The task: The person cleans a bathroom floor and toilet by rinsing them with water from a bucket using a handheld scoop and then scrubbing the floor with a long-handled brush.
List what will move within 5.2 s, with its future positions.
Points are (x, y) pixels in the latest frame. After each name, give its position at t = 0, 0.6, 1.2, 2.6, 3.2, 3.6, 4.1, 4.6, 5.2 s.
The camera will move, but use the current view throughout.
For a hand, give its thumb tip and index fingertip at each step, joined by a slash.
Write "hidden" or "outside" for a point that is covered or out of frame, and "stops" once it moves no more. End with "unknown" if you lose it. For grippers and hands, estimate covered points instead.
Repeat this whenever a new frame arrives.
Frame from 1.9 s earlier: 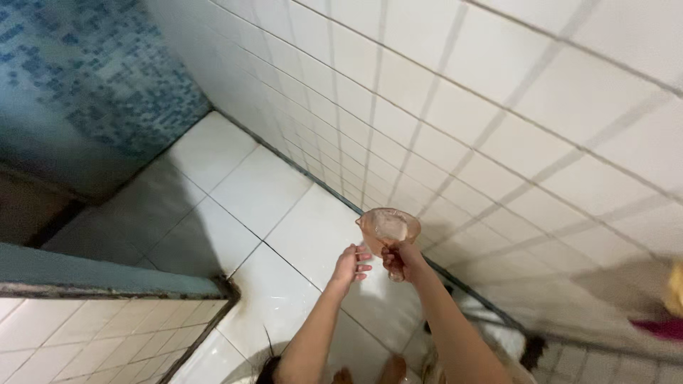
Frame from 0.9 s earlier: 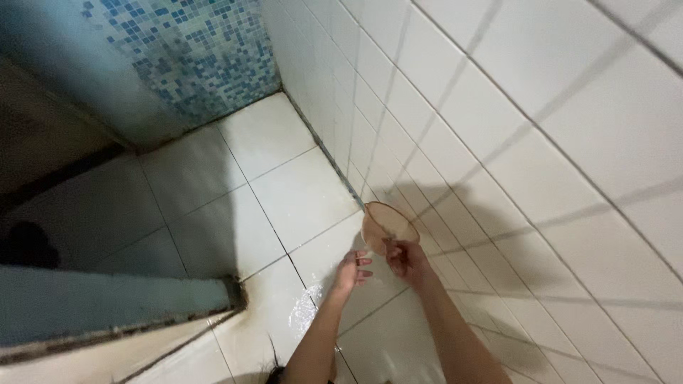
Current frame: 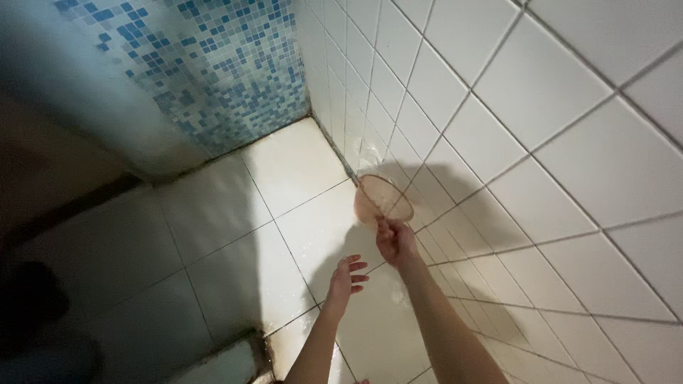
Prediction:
translucent pink water scoop: (382, 203) (407, 291) (404, 264) (472, 281) (486, 374) outside outside outside outside
left hand: (345, 258)/(361, 257) (351, 266)/(367, 267) (341, 271)/(360, 268) (341, 264)/(359, 264) (344, 258)/(358, 263) (405, 288)/(413, 292) outside outside outside
right hand: (390, 220)/(380, 217) (406, 282)/(401, 286) (410, 277)/(404, 281) (476, 293)/(468, 301) outside outside outside outside outside

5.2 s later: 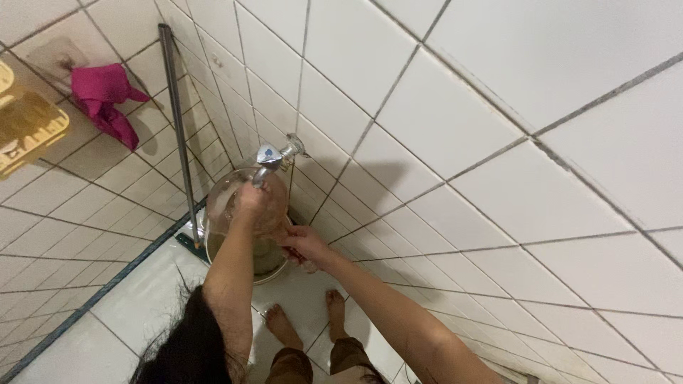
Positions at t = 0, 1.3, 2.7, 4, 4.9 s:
translucent pink water scoop: (252, 205) (263, 214) (179, 245) (277, 230) (290, 223)
left hand: (269, 185)/(263, 187) (246, 241)/(248, 235) (119, 303)/(124, 294) (287, 249)/(284, 244) (286, 234)/(290, 239)
right hand: (280, 239)/(283, 242) (290, 235)/(290, 242) (186, 270)/(188, 275) (306, 250)/(312, 259) (321, 256)/(323, 257)

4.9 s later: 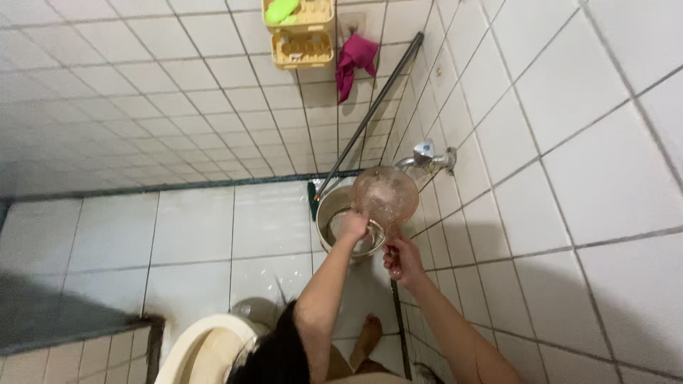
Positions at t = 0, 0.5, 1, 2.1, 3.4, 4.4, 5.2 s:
translucent pink water scoop: (384, 196) (356, 183) (307, 126) (353, 214) (364, 162) (340, 199) (345, 185)
left hand: (367, 208)/(365, 214) (333, 202)/(339, 204) (278, 146)/(288, 146) (304, 205)/(300, 197) (331, 186)/(331, 179) (314, 201)/(304, 190) (317, 178)/(313, 170)
right hand: (389, 238)/(390, 240) (354, 223)/(364, 229) (279, 150)/(283, 157) (351, 224)/(356, 225) (335, 191)/(346, 179) (351, 190)/(354, 188) (342, 198)/(342, 199)

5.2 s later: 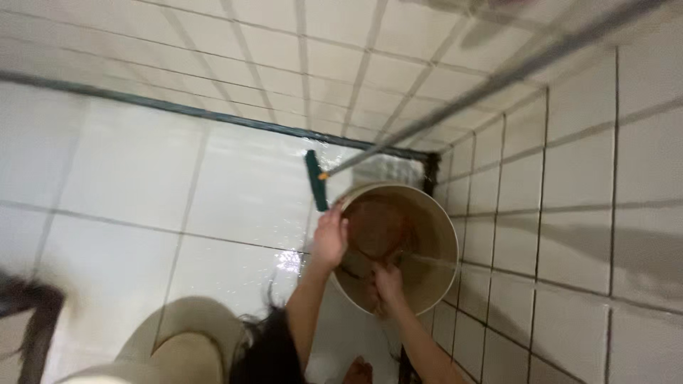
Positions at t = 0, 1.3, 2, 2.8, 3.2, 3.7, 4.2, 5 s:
translucent pink water scoop: (378, 228) (266, 188) (414, 346) (414, 346) (414, 346) (414, 346) hidden hidden
long-handled green floor brush: (480, 94) (480, 94) (480, 94) (666, 189) (595, 263) (327, 283) outside outside
left hand: (342, 221)/(338, 203) (237, 218)/(246, 217) (399, 318)/(389, 306) (586, 205)/(600, 191) (531, 215)/(560, 194) (333, 267)/(328, 212) outside unknown
right hand: (374, 265)/(373, 267) (226, 276)/(233, 266) outside (661, 180)/(652, 177) outside/(659, 219) (275, 233)/(298, 269) outside outside

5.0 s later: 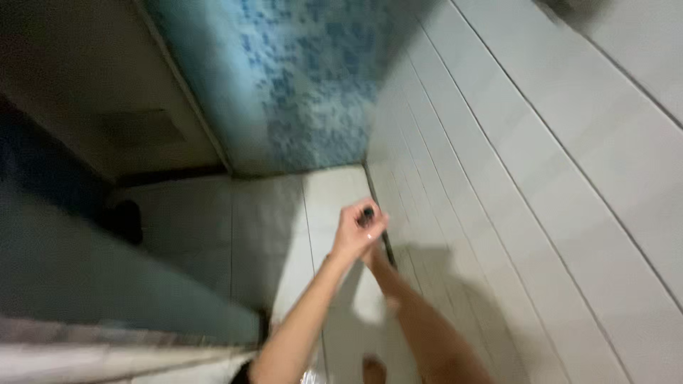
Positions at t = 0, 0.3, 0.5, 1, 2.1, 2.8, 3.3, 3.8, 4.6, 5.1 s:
long-handled green floor brush: (366, 222) (405, 171) (414, 151) (383, 181) (405, 214) (370, 202) (322, 223) (350, 199) (320, 181) (291, 208)
left hand: (386, 215)/(374, 220) (435, 161)/(419, 169) (447, 168)/(435, 176) (405, 204)/(406, 201) (438, 229)/(425, 238) (404, 226)/(394, 236) (341, 214)/(330, 222) (379, 190)/(370, 196) (347, 200)/(338, 206) (317, 199)/(308, 211)
right hand: (350, 225)/(351, 220) (405, 170)/(399, 168) (433, 162)/(421, 163) (385, 194)/(382, 197) (399, 223)/(400, 233) (369, 215)/(373, 213) (315, 216)/(311, 216) (347, 203)/(349, 199) (317, 198)/(322, 195) (294, 202)/(289, 206)

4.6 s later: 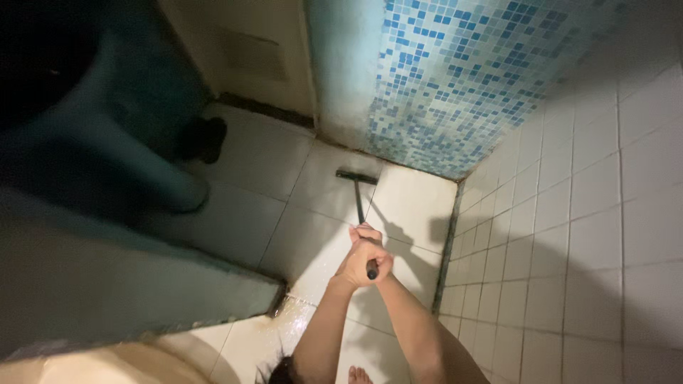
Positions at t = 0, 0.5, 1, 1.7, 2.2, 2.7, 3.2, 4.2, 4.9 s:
long-handled green floor brush: (362, 221) (319, 240) (322, 233) (421, 222) (385, 237) (332, 264) (398, 250) (285, 249) (307, 296)
left hand: (386, 264)/(372, 269) (350, 246)/(336, 257) (346, 214)/(335, 222) (448, 258)/(440, 260) (419, 262)/(403, 272) (362, 250)/(348, 262) (461, 271)/(449, 270) (323, 269)/(319, 283) (341, 267)/(336, 279)
right hand: (353, 236)/(359, 237) (326, 232)/(319, 234) (308, 220)/(309, 215) (422, 233)/(422, 232) (388, 242)/(382, 242) (315, 246)/(314, 246) (393, 244)/(393, 244) (289, 265)/(288, 258) (313, 272)/(312, 274)

